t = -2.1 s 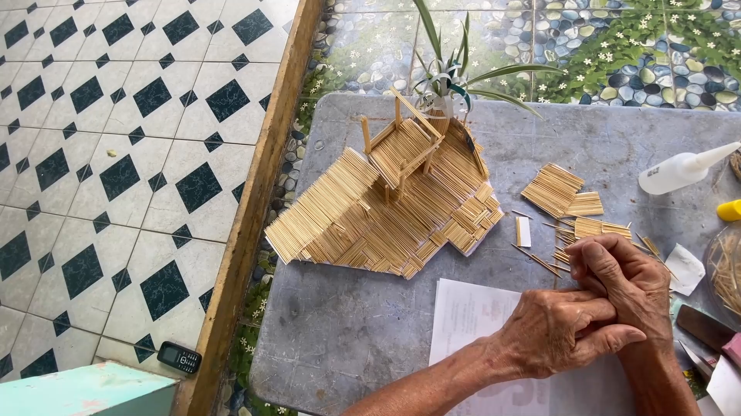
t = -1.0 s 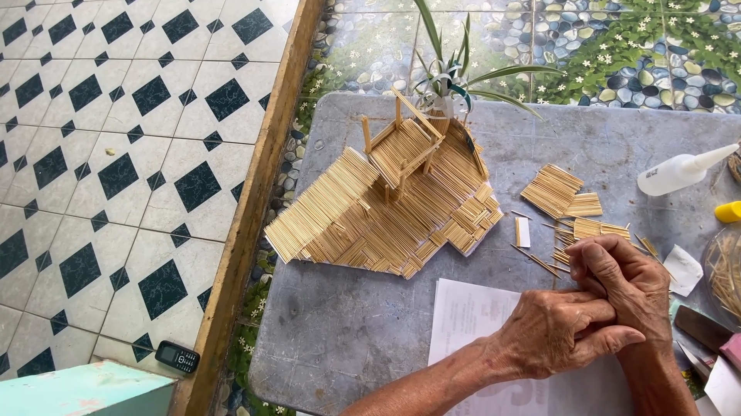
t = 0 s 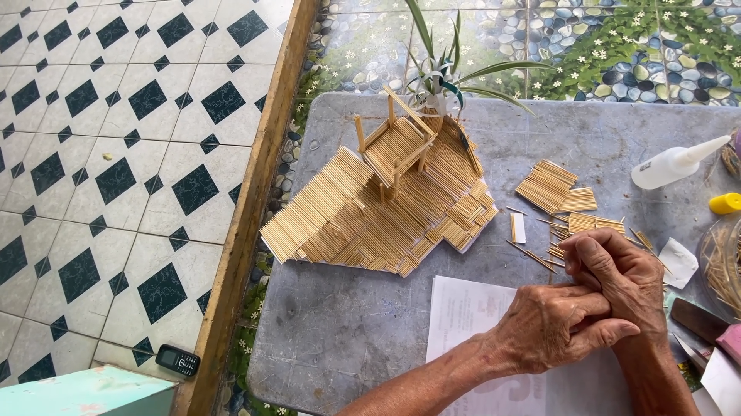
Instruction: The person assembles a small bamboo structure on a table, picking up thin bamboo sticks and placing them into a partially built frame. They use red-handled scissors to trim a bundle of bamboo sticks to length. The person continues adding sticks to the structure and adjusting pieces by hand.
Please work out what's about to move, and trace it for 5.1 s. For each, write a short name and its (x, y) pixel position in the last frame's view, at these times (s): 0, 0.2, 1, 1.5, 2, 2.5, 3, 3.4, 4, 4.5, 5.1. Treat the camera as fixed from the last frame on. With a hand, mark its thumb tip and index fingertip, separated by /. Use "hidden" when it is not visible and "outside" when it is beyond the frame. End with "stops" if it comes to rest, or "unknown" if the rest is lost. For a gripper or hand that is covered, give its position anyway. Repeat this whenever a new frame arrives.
left hand: (628, 329)/(596, 329) (630, 330)/(596, 328) (630, 329)/(598, 327) (629, 329)/(596, 328) (629, 329)/(597, 327) (628, 330)/(597, 328) (625, 330)/(594, 328) (632, 332)/(595, 329) (649, 338)/(604, 333) (645, 326)/(599, 329) (648, 321)/(598, 326)
right hand: (581, 239)/(566, 250) (582, 239)/(566, 250) (580, 239)/(565, 250) (579, 239)/(564, 250) (580, 238)/(566, 251) (580, 239)/(565, 252) (580, 237)/(566, 251) (581, 238)/(571, 253) (601, 232)/(586, 242) (610, 230)/(593, 242) (611, 226)/(595, 239)

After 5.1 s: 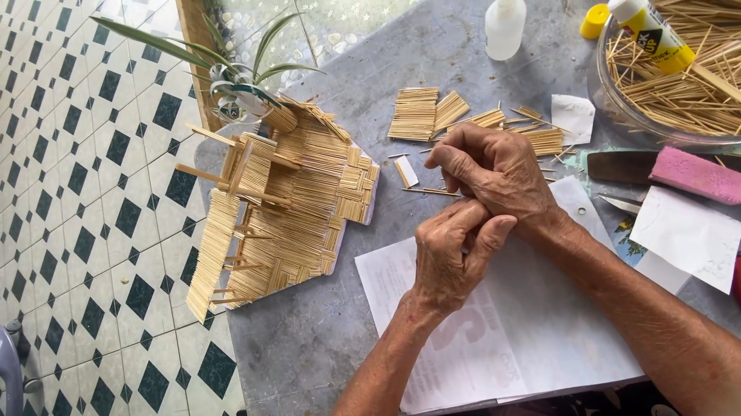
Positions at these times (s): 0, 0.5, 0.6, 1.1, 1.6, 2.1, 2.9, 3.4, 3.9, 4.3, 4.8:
bamboo stick model house with plant: (292, 199) (292, 199) (292, 199) (292, 199) (292, 199) (292, 199) (292, 199) (278, 218) (278, 223) (284, 224) (286, 235)
long bamboo stick roof panel: (213, 254) (213, 254) (213, 254) (213, 254) (213, 254) (213, 254) (213, 254) (205, 266) (207, 267) (218, 267) (225, 275)
left hand: (510, 218)/(485, 242) (495, 216)/(477, 240) (490, 217)/(476, 243) (478, 229)/(467, 243) (474, 228)/(466, 238) (444, 232)/(436, 250) outside (210, 338)/(206, 321) (215, 331)/(215, 314) (220, 329)/(229, 319) (230, 347)/(242, 333)
right hand: (432, 141)/(431, 161) (425, 147)/(422, 165) (425, 148)/(423, 163) (422, 159)/(420, 178) (422, 159)/(421, 178) (415, 162)/(413, 181) (395, 211)/(393, 207) (366, 252)/(374, 245) (354, 266)/(374, 240) (361, 239)/(377, 221) (370, 219)/(382, 207)

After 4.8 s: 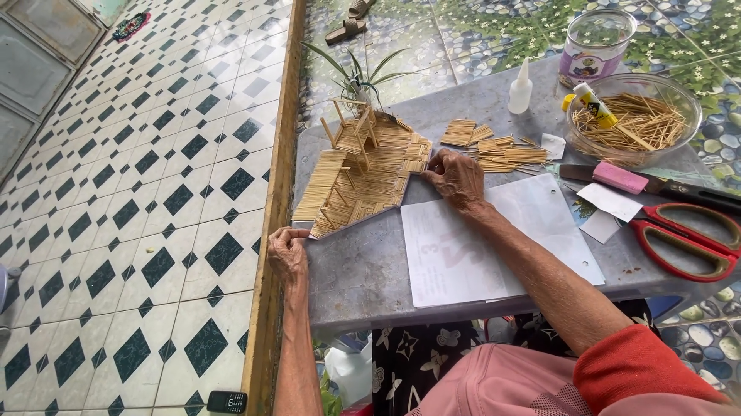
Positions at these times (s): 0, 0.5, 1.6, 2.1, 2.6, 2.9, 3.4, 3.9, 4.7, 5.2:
bamboo stick model house with plant: (366, 170) (362, 173) (354, 179) (354, 179) (354, 179) (354, 179) (360, 178) (345, 178) (348, 162) (346, 157)
long bamboo stick roof panel: (318, 185) (318, 189) (323, 193) (323, 193) (323, 193) (323, 193) (329, 194) (322, 196) (345, 189) (353, 183)
left hand: (295, 244)/(308, 235) (299, 251)/(312, 242) (307, 256)/(316, 246) (313, 259)/(322, 248) (319, 260)/(328, 248) (321, 261)/(330, 248) (322, 263)/(331, 250) (321, 266)/(332, 251) (356, 258)/(372, 236) (367, 247)/(386, 226)
right hand: (421, 174)/(431, 168) (423, 172)/(425, 163) (411, 215)/(416, 209) unknown

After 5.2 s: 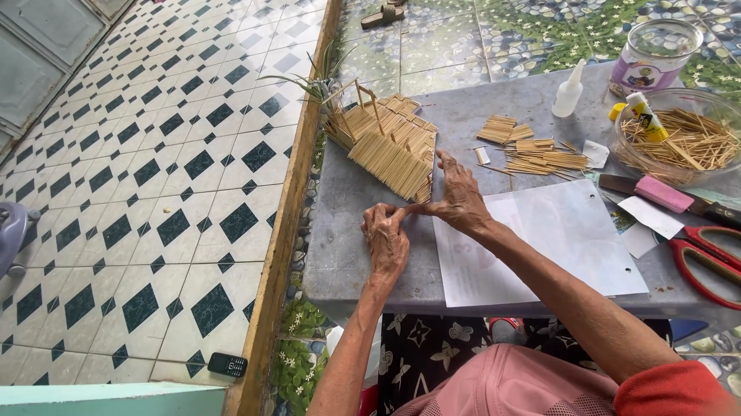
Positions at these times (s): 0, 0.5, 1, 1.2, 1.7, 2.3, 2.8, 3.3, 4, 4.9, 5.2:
bamboo stick model house with plant: (386, 139) (386, 139) (380, 132) (383, 132) (384, 129) (385, 135) (394, 137) (395, 144) (399, 146) stops
long bamboo stick roof panel: (389, 165) (389, 165) (389, 162) (389, 162) (399, 156) (415, 155) (425, 152) (431, 152) (437, 151) stops
left hand: (393, 232)/(416, 213) (332, 174)/(331, 162) (324, 140)/(325, 128) (324, 140)/(324, 129) (318, 145)/(320, 138) (315, 167)/(315, 161) (317, 178)/(317, 171) (318, 189)/(318, 182) (318, 198)/(322, 191) (317, 211)/(325, 204) (318, 211)/(326, 205)
right hand: (406, 214)/(436, 150) (407, 207)/(433, 144) (405, 197)/(431, 137) (408, 195)/(432, 135) (432, 186)/(442, 131) (453, 184)/(462, 125) (462, 178)/(474, 128) (464, 174)/(480, 128) (469, 170)/(487, 126) (488, 165)/(487, 124) (490, 164)/(487, 125)

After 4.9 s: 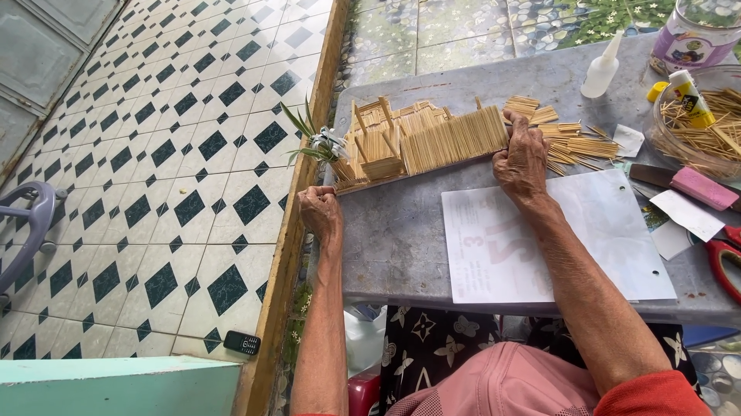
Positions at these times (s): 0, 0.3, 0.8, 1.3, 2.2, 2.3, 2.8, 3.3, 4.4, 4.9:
left hand: (324, 202)/(331, 194) (324, 202)/(332, 195) (327, 211)/(335, 203) stops

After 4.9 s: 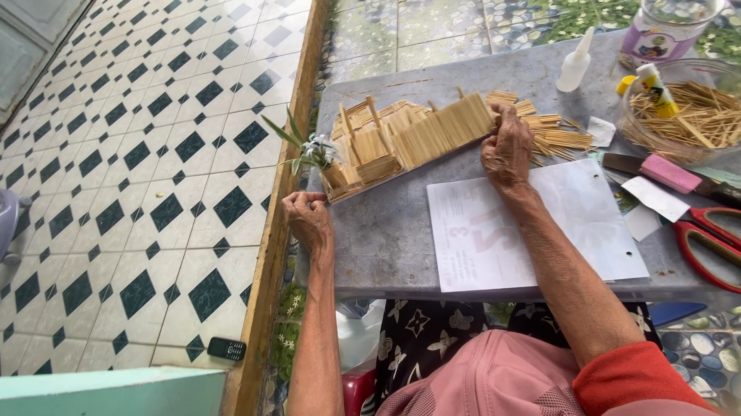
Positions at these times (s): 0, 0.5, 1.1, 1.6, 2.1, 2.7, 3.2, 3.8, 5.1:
long bamboo stick roof panel: (442, 131) (438, 133) (438, 133) (438, 133) (438, 133) (434, 134) (431, 130) (424, 118) (422, 123)
right hand: (494, 142)/(492, 107) (529, 116)/(520, 113) (505, 140)/(496, 136) (498, 142)/(489, 134) (454, 165)/(443, 104) (435, 169)/(402, 108) (435, 156)/(408, 113) (429, 145)/(402, 102) (437, 148)/(415, 99)

